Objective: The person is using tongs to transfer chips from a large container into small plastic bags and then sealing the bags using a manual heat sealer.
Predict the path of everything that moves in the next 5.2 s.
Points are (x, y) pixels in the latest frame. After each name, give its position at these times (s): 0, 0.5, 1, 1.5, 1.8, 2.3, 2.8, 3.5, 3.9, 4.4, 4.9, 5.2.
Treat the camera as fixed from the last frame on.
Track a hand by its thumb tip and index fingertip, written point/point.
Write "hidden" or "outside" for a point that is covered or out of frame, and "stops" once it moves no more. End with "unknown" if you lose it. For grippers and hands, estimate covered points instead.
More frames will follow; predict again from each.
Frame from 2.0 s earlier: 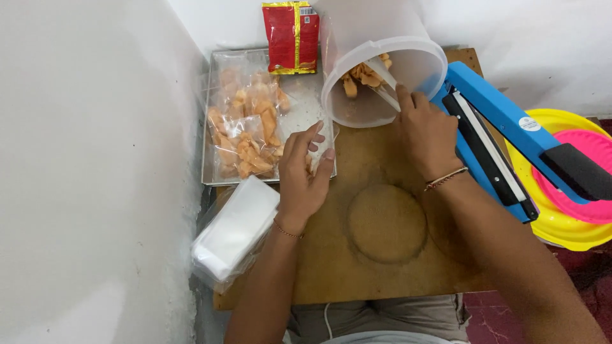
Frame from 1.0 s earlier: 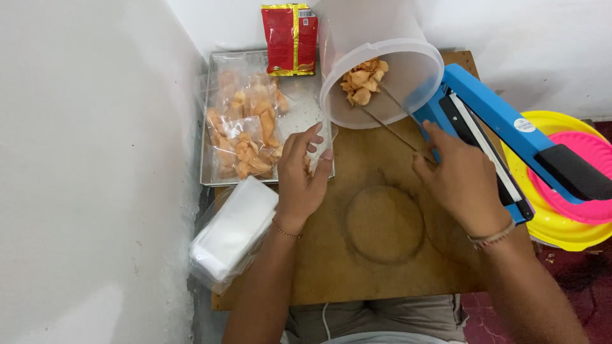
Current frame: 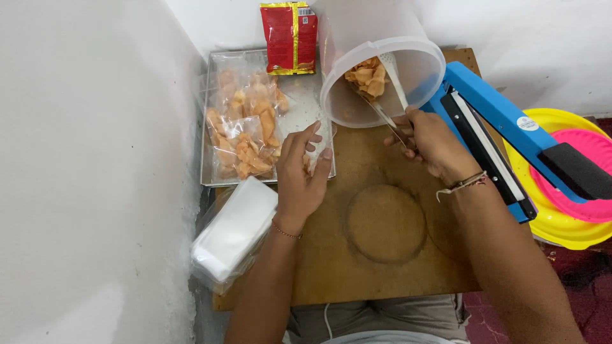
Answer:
metal tongs with perforated tips: (392, 107) (389, 101) (394, 110) (400, 114) (398, 113) (430, 158) (445, 183) (427, 185) (423, 177) (482, 151) (417, 129) (400, 113)
small clear plastic bag of chips: (312, 155) (313, 154) (310, 156) (312, 152) (314, 152) (329, 152) (337, 161) (357, 183) (354, 184) (333, 163) (305, 154) (305, 155)
small clump of orange chips: hidden hidden hidden (354, 90) (351, 90) (371, 134) (372, 168) (370, 186) hidden hidden hidden hidden
left hand: (327, 149)/(318, 122) (329, 151)/(317, 122) (330, 147)/(306, 147) (323, 144)/(313, 139) (325, 147)/(315, 140) (331, 161)/(321, 133) (335, 167)/(338, 146) (355, 187)/(351, 169) (379, 194)/(371, 161) (342, 165)/(338, 147) (316, 148)/(308, 129) (319, 148)/(309, 131)
right hand: (408, 110)/(391, 122) (393, 110)/(387, 125) (409, 114)/(392, 127) (420, 123)/(399, 130) (417, 122)/(398, 128) (468, 191)/(433, 184) (501, 198)/(459, 215) (472, 187)/(492, 235) (472, 167)/(506, 225) (558, 156)/(527, 206) (438, 136)/(431, 175) (413, 116)/(414, 155)

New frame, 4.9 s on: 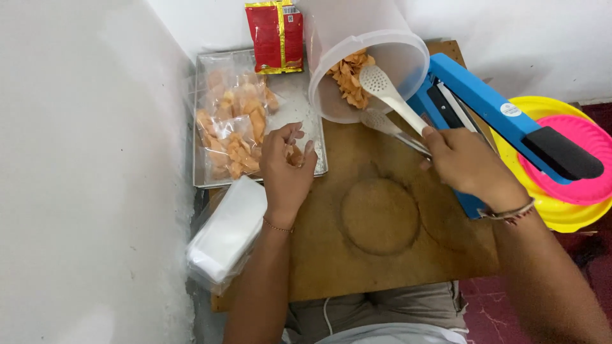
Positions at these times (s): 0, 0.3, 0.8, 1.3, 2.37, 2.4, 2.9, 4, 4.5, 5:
metal tongs with perforated tips: (405, 121) (382, 105) (374, 105) (379, 127) (419, 190) (420, 192) (418, 195) (430, 192) (434, 176) (429, 172)
small clear plastic bag of chips: (296, 151) (296, 152) (295, 152) (296, 152) (311, 148) (313, 149) (326, 162) (348, 179) (353, 176) (354, 176)
bunch of orange chips: hidden hidden hidden hidden (354, 156) (353, 158) (351, 169) (352, 182) stops
left hand: (307, 145)/(299, 126) (310, 145)/(299, 128) (308, 145)/(298, 128) (311, 146)/(302, 129) (311, 150)/(313, 133) (313, 152)/(315, 135) (336, 166)/(334, 145) (360, 183)/(356, 159) (366, 181)/(358, 159) (362, 177)/(355, 161)
right hand: (426, 127)/(421, 166) (401, 108)/(404, 147) (395, 119)/(397, 144) (397, 137)/(399, 151) (470, 201)/(469, 224) (472, 204)/(471, 228) (476, 200)/(474, 220) (491, 194)/(501, 216) (459, 166)/(493, 178) (469, 156)/(512, 173)

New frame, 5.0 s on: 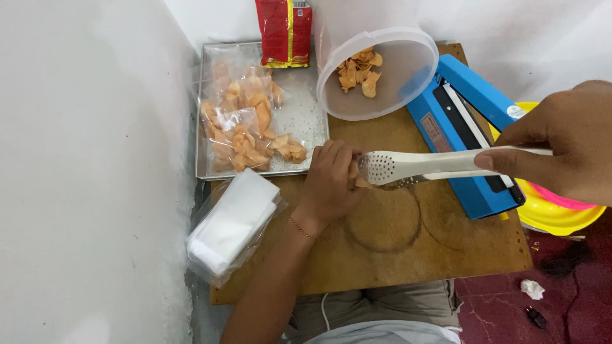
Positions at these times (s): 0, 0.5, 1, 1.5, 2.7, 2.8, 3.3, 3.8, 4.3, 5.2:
metal tongs with perforated tips: (446, 165) (463, 159) (477, 113) (400, 120) (493, 99) stops
small clear plastic bag of chips: (360, 172) (352, 166) (287, 150) (294, 144) (370, 111) (367, 100) (365, 87) (369, 83) (359, 83) (369, 84)
bunch of orange chips: (359, 175) (355, 168) (269, 134) (269, 122) hidden hidden hidden hidden hidden hidden
left hand: (367, 173)/(361, 157) (362, 172)/(353, 155) (297, 144)/(284, 115) (288, 128)/(306, 121) (378, 96)/(369, 93) (369, 87)/(361, 90) (370, 71)/(354, 73) (376, 71)/(364, 80) (357, 72)/(350, 75) (365, 69)/(353, 69)
right hand: (476, 155)/(516, 173) (504, 153)/(523, 172) (561, 132)/(562, 132) (396, 143)/(415, 136) (376, 157)/(396, 117) (377, 156)/(396, 118) stops

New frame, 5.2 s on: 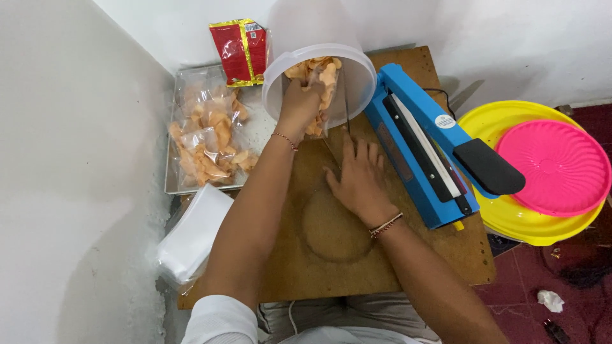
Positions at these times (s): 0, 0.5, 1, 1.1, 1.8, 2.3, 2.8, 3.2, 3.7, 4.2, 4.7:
small clear plastic bag of chips: (324, 97) (322, 96) (320, 96) (321, 96) (318, 161) (313, 177) (290, 205) (285, 189) (287, 190) (290, 188) (283, 182)
round orange chip: hidden hidden hidden hidden (318, 136) (329, 156) (328, 160) hidden hidden hidden hidden
oval orange chip: hidden hidden hidden hidden hidden (317, 170) (302, 196) (297, 178) (298, 182) (303, 184) (319, 115)
left hand: (314, 84)/(310, 83) (326, 79)/(317, 80) (318, 82)/(308, 81) (314, 81)/(314, 79) (323, 153)/(322, 145) (320, 179)/(319, 166) (297, 208)/(299, 200) (293, 191)/(288, 187) (296, 195)/(292, 190) (298, 195)/(293, 190) (287, 189)/(288, 177)
right hand: (327, 168)/(345, 130) (326, 169)/(344, 134) (327, 169)/(345, 134) (329, 172)/(347, 137) (334, 153)/(331, 139) (341, 151)/(335, 144) (341, 155)/(342, 157) (319, 129)/(321, 123) (309, 170)/(303, 172) (313, 174)/(310, 172) (322, 108)/(338, 114)

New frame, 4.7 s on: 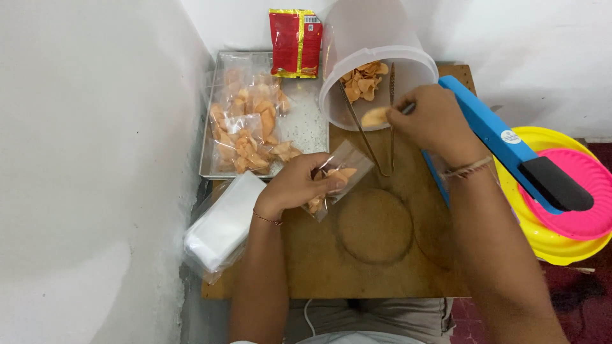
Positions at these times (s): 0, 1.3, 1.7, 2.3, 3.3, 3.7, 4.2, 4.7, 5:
small clear plastic bag of chips: (336, 179) (337, 154) (333, 157) (334, 164) (372, 181) (375, 179) (378, 181) (384, 175) (390, 171)
left hand: (342, 187)/(338, 174) (328, 145)/(333, 128) (327, 142)/(329, 134) (323, 138)/(323, 134) (379, 165)/(373, 168) (384, 169)/(376, 147) (381, 168)/(371, 146) (393, 179)/(381, 151) (394, 174)/(391, 160)
right hand: (383, 110)/(394, 118) (400, 230)/(435, 174) (461, 334)/(442, 338) outside/(459, 315) (384, 175)/(384, 149) (394, 167)/(389, 163) (385, 172)/(388, 167) (396, 171)/(396, 168) (394, 170)/(394, 167)

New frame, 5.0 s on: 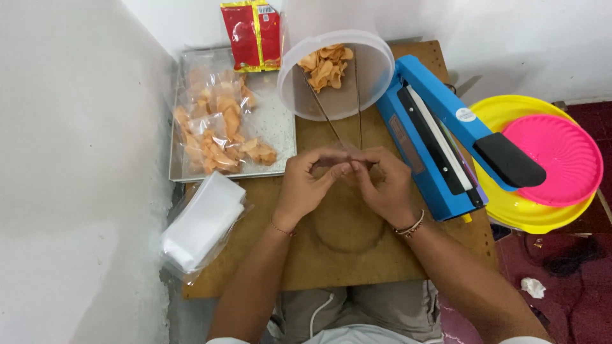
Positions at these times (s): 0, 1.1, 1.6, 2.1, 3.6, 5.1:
small clear plastic bag of chips: (348, 160) (344, 168) (346, 168) (343, 163) (407, 160) (420, 147)
left hand: (351, 163)/(348, 149) (341, 162)/(336, 145) (347, 163)/(341, 158) (334, 154)/(332, 141) (388, 191)/(401, 154) (406, 175)/(425, 150)
right hand: (353, 158)/(353, 155) (362, 163)/(360, 160) (357, 158)/(355, 155) (352, 157)/(355, 163) (508, 240)/(491, 226) (480, 204)/(502, 177)

